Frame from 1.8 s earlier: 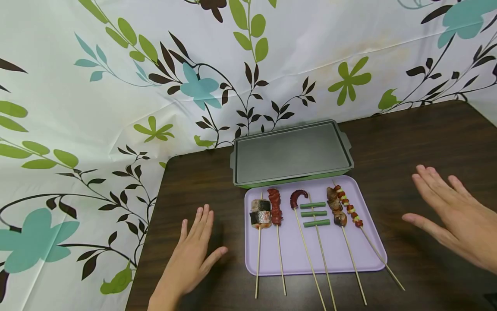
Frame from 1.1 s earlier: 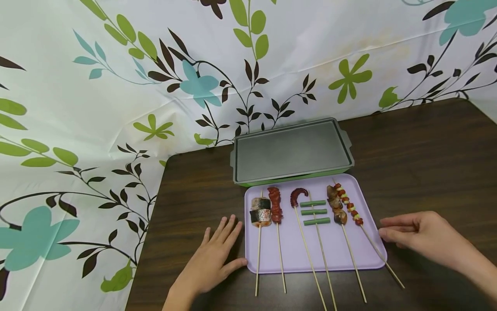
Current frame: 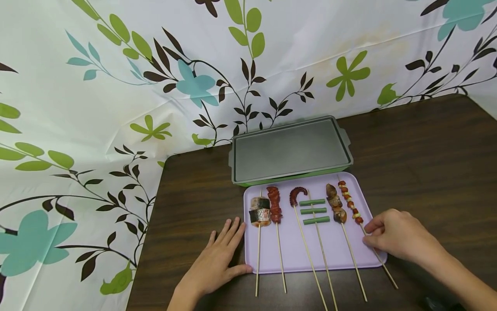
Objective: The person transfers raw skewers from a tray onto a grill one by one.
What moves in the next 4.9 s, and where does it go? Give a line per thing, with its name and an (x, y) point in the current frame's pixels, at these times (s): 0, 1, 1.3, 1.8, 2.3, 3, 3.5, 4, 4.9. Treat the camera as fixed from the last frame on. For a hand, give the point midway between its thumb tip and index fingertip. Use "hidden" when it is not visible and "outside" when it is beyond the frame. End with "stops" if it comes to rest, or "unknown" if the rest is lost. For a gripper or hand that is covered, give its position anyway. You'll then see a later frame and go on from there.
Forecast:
red and yellow vegetable skewer: (352, 206) (361, 209) (360, 202) (350, 162) (341, 141) stops
right hand: (367, 241) (382, 242) (384, 238) (370, 195) (351, 166) (347, 161) (347, 163) (348, 166) (374, 202)

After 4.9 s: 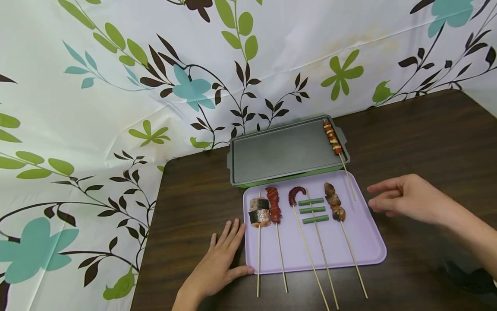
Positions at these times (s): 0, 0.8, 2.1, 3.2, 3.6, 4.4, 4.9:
brown mushroom skewer: (335, 204) (335, 204) (335, 202) (330, 191) (328, 153) (321, 136) (320, 130)
right hand: (371, 199) (357, 249) (357, 248) (356, 237) (348, 194) (331, 164) (331, 156)

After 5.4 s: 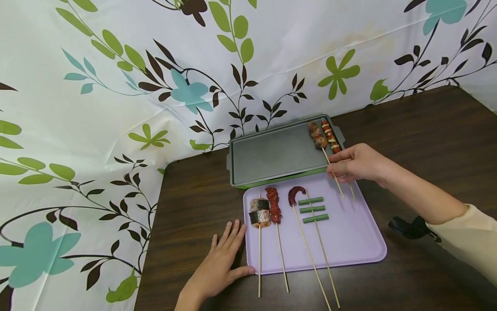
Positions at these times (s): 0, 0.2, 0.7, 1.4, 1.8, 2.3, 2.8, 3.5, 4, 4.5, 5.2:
green bean skewer: (312, 209) (312, 209) (312, 209) (312, 209) (312, 209) (312, 209) (313, 210) (318, 209) (320, 210) (309, 203) (306, 145)
right hand: (329, 166) (329, 166) (337, 166) (367, 212) (345, 238) (328, 249) (320, 254) (333, 252) (337, 252) (331, 250) (317, 180)

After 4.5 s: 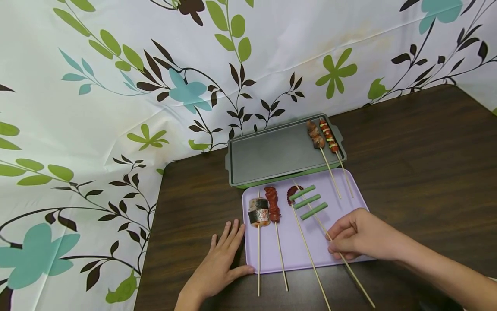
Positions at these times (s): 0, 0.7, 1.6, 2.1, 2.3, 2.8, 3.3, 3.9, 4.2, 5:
green bean skewer: (308, 201) (304, 144) (298, 140) stops
right hand: (329, 248) (315, 178) (304, 163) (307, 164) (309, 165) (312, 167) (333, 180) (333, 242) (320, 247) (304, 255)

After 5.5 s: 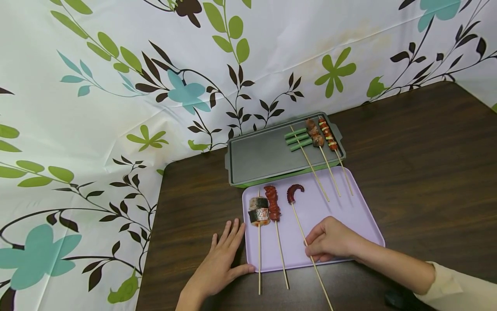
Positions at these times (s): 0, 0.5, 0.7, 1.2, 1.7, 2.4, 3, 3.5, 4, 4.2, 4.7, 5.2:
octopus tentacle skewer: (291, 198) (294, 198) (294, 199) (281, 189) (280, 142) (279, 138) stops
right hand: (306, 255) (313, 254) (314, 255) (308, 249) (297, 194) (290, 174) (289, 175) (291, 174) (290, 176) (290, 175) (298, 179) (315, 219)

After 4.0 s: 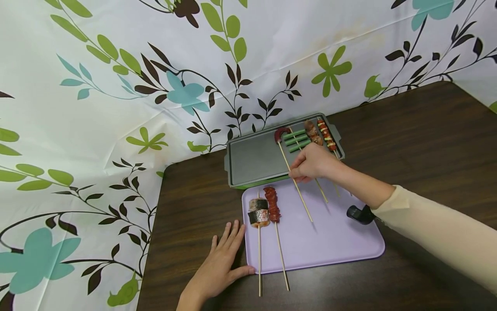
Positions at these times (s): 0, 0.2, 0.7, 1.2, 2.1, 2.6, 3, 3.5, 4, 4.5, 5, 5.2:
red meat skewer: (273, 206) (273, 206) (273, 206) (273, 206) (273, 206) (273, 206) (274, 203) (275, 203) (278, 203) (280, 204) (263, 198) (262, 181)
right hand: (289, 174) (290, 173) (298, 176) (315, 215) (299, 242) (284, 249) (280, 253) (284, 252) (291, 251) (293, 254) (283, 250) (280, 230)

